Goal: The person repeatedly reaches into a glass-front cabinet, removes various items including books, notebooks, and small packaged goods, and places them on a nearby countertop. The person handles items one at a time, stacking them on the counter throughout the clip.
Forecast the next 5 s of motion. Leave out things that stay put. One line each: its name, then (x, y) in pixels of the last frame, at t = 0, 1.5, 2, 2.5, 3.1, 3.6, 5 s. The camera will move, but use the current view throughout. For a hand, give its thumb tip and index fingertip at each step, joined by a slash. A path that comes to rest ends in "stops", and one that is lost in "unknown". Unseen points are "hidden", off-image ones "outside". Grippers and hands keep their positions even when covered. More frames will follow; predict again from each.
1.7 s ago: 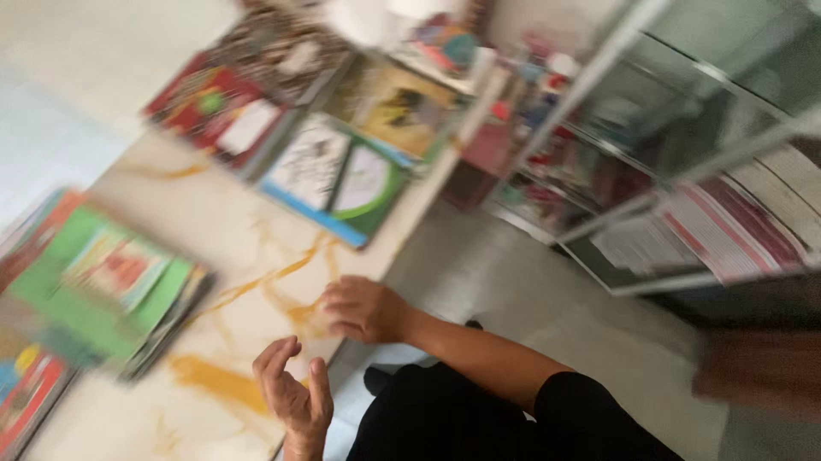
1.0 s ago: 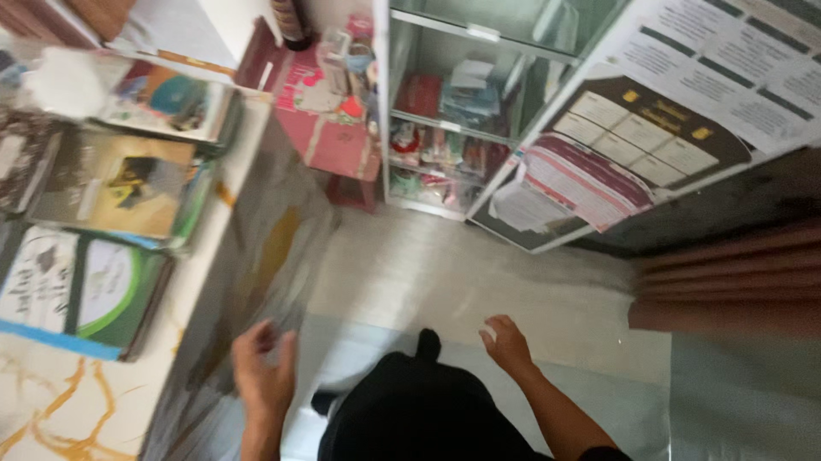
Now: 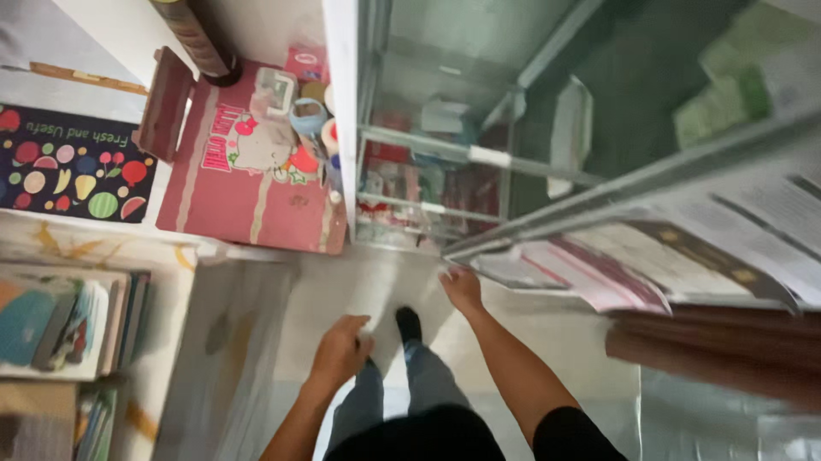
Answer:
translucent drawstring pouch of markers: hidden (396, 241) (365, 264) (343, 283) (297, 308) outside outside
clear bag of colored pencils: hidden hidden hidden hidden (378, 301) outside outside
left hand: (370, 340)/(366, 320) (389, 242)/(382, 235) (367, 279)/(353, 267) (351, 301)/(329, 289) (316, 325)/(286, 323) outside outside
right hand: (437, 274)/(449, 270) (417, 243)/(421, 236) (440, 184)/(454, 182) (446, 206)/(454, 206) (390, 319)/(390, 306) outside outside

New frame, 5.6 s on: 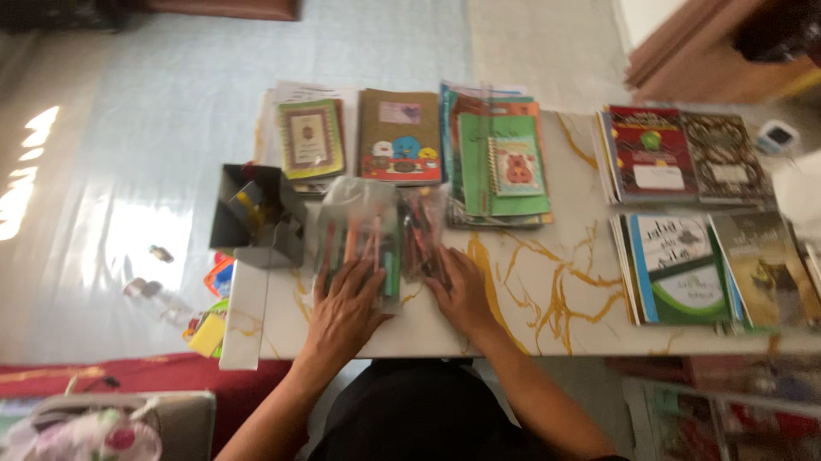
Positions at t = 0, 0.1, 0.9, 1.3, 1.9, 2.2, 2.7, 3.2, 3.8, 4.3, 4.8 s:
translucent drawstring pouch of markers: (357, 243) (358, 242) (490, 320) stops
clear bag of colored pencils: (422, 234) (425, 235) (566, 322) stops
stack of packets with blue Mickey Mouse cover: outside outside outside outside outside outside outside (812, 429) (814, 452) (758, 441) (757, 410)
left hand: (388, 320)/(381, 272) (396, 324)/(383, 270) (551, 401)/(566, 375) outside outside outside (681, 438)/(681, 426) (643, 410)/(638, 402) (719, 405)/(716, 399) (743, 400)/(731, 416) (729, 405)/(719, 394)
right hand: (429, 282)/(444, 245) (427, 285)/(450, 246) (535, 441)/(551, 419) outside outside outside (786, 450)/(758, 444) outside/(810, 421) (798, 453)/(790, 443) (743, 454)/(736, 447) (793, 429)/(783, 426)

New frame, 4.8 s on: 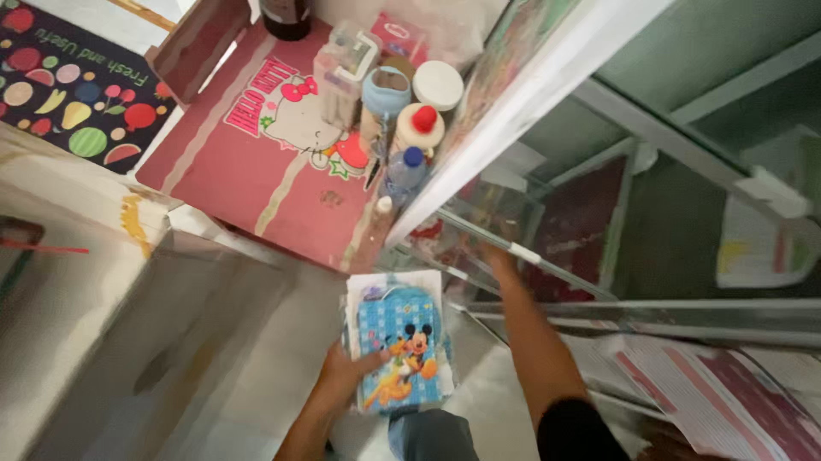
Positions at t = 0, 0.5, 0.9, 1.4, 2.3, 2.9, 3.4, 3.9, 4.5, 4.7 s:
stack of packets with blue Mickey Mouse cover: (398, 343) (371, 334) (345, 362) outside (315, 413) outside hidden hidden hidden hidden
small pink cartoon packet: hidden hidden (415, 368) (358, 440) (348, 433) outside hidden hidden hidden hidden
red Gadget Mart bag: hidden hidden hidden hidden hidden (425, 342) outside hidden hidden hidden
left hand: (385, 356)/(378, 334) (370, 356)/(359, 343) (364, 370)/(344, 358) outside/(316, 420) (334, 450)/(317, 426) outside outside unknown
right hand: (498, 219)/(496, 217) (474, 225)/(484, 217) (425, 368)/(461, 319) (362, 440)/(383, 361) (475, 169)/(471, 163) (497, 345)/(482, 323) outside unknown

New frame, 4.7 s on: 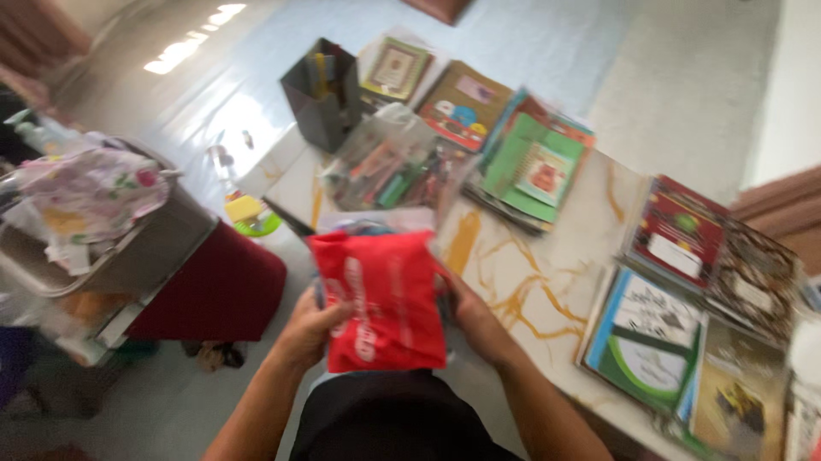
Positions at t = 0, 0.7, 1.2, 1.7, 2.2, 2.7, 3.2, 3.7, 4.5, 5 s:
translucent drawstring pouch of markers: (380, 160) (391, 180) (393, 181) (392, 184) (392, 184) (392, 184) hidden hidden hidden hidden
stack of packets with blue Mickey Mouse cover: (375, 284) (251, 215) (276, 199) (270, 198) (278, 198) hidden hidden hidden hidden hidden
red Gadget Mart bag: (380, 301) (271, 189) (297, 172) (287, 168) (297, 153) hidden hidden hidden hidden hidden
left hand: (349, 310)/(353, 286) (261, 210)/(256, 203) (287, 193)/(281, 187) (269, 207)/(266, 201) (409, 262)/(419, 253) (514, 330)/(527, 316) (516, 332)/(531, 316) (525, 439)/(537, 432) outside outside
right hand: (454, 301)/(433, 267) (388, 248)/(377, 199) (381, 245)/(377, 206) (395, 275)/(397, 231) (476, 325)/(495, 302) (489, 342)/(498, 333) (502, 363)/(519, 353) outside outside outside

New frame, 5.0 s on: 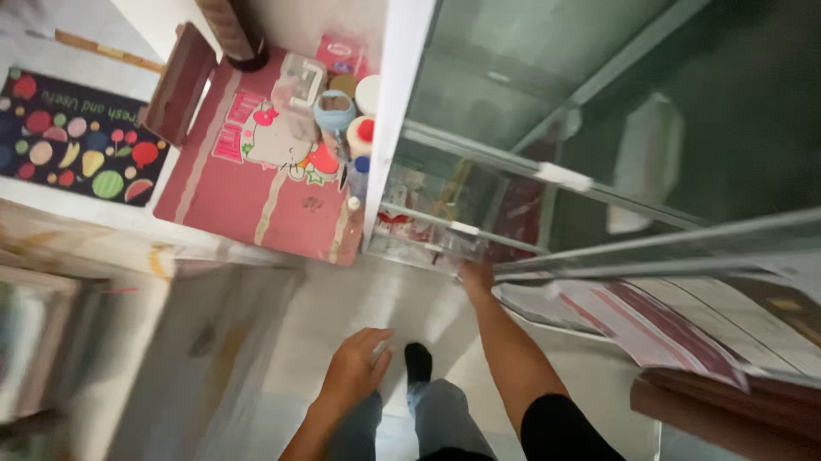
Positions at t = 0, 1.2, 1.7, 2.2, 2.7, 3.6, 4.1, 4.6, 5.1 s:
plastic-wrapped black bundle with gold lettering: (462, 202) (451, 200) (455, 202) (449, 246) (424, 307) (303, 388) (307, 407) outside outside
maroon Cinnamoroll clipboard: (520, 218) (520, 218) (520, 218) (520, 218) (520, 218) (535, 194) (485, 238) (468, 306) (446, 336)
left hand: (389, 350)/(390, 331) (432, 227)/(430, 227) (443, 222)/(430, 212) (433, 261)/(432, 261) (414, 328)/(414, 313) (308, 441)/(299, 431) (310, 456)/(297, 433) outside outside
right hand: (457, 252)/(467, 255) (451, 227)/(462, 222) (453, 232)/(459, 234) (458, 276)/(458, 260) (449, 326)/(442, 306) (519, 235)/(525, 236) (493, 288)/(491, 299) (507, 377)/(510, 383) (503, 396)/(498, 394)

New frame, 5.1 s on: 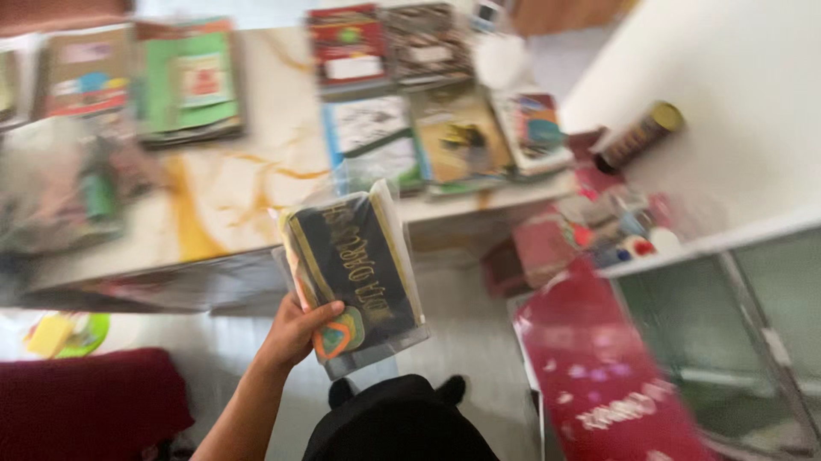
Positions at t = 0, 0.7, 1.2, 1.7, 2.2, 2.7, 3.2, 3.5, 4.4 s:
plastic-wrapped black bundle with gold lettering: (355, 275) (47, 317) outside outside outside (37, 139) outside outside hidden
maroon Cinnamoroll clipboard: (603, 371) (295, 76) (82, 35) (96, 83) (29, 69) (29, 69) (29, 69) (29, 69) hidden
left hand: (338, 307)/(342, 289) (70, 360)/(81, 338) (15, 366)/(9, 350) (17, 395)/outside (56, 248)/(73, 232) outside (13, 220)/(2, 187) outside (289, 259)/(287, 238)
right hand: (646, 412)/(637, 412) (403, 193)/(402, 180) (180, 19)/(188, 34) (157, 32)/(163, 29) (116, 168)/(98, 154) (93, 144)/(112, 129) (88, 156)/(146, 121) (172, 210)/(204, 185) outside

